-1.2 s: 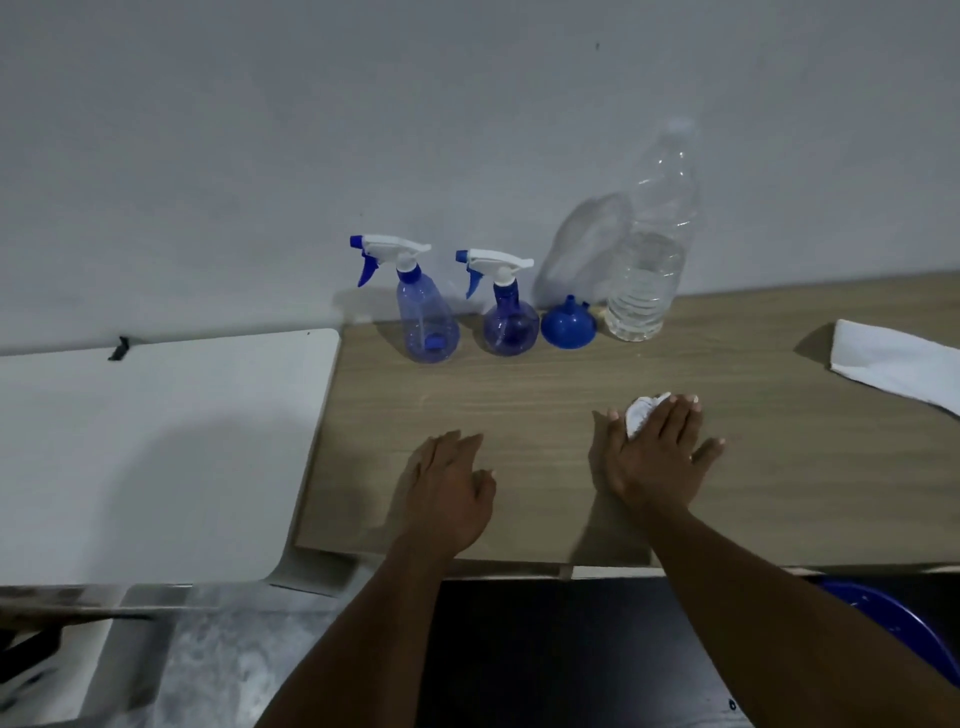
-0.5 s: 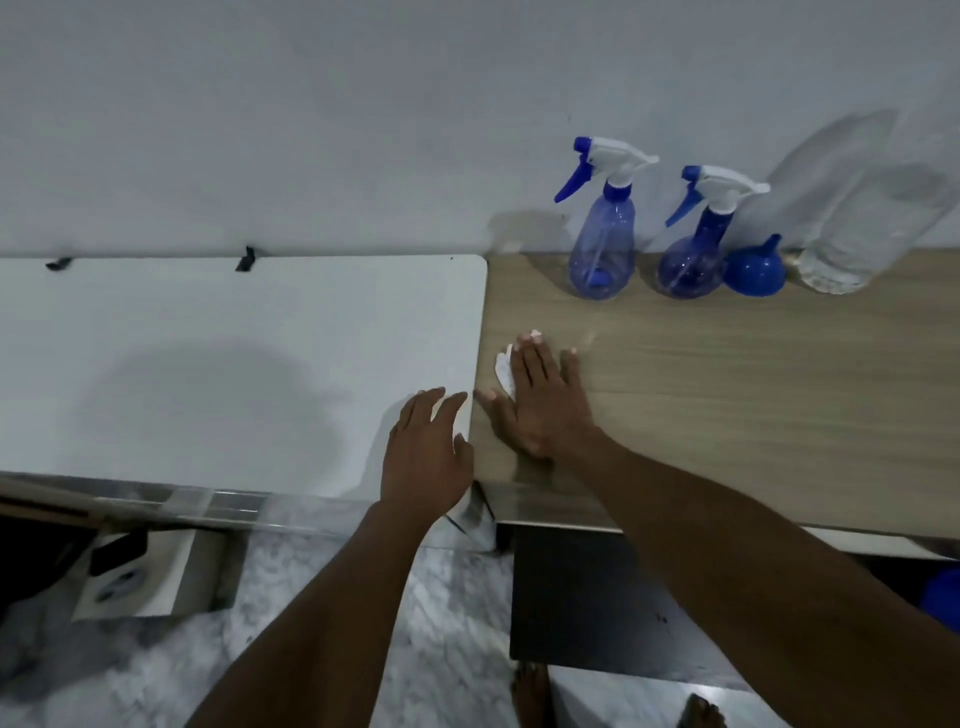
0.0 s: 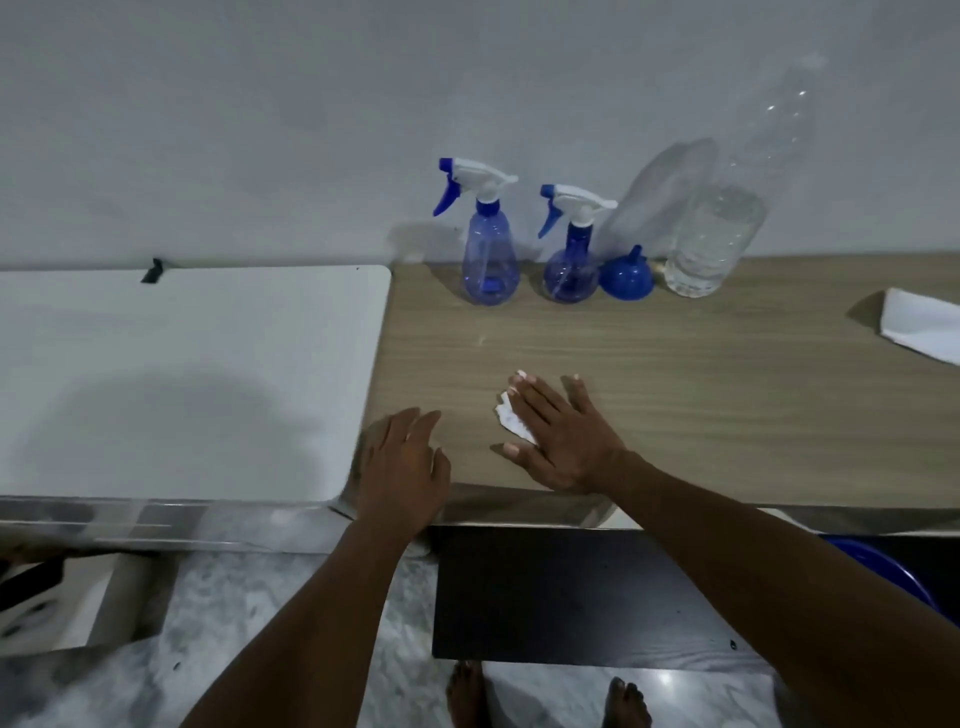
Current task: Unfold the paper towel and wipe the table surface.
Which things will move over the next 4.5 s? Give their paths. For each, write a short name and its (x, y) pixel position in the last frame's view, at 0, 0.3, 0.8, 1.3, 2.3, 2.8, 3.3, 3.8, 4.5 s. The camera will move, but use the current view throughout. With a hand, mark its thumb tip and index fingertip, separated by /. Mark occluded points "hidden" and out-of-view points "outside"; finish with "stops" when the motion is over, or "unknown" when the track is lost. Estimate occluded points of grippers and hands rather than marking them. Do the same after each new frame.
crumpled white paper towel: (514, 416) (697, 402) (736, 437) (518, 412) (596, 489) outside outside outside hidden
left hand: (435, 455)/(432, 419) (564, 476)/(561, 435) (570, 507)/(563, 468) (356, 527)/(351, 492) (473, 476)/(475, 428) outside outside outside outside
right hand: (509, 442)/(516, 390) (689, 424)/(701, 376) (703, 436)/(770, 438) (472, 419)/(544, 409) (606, 476)/(589, 477) outside outside outside outside

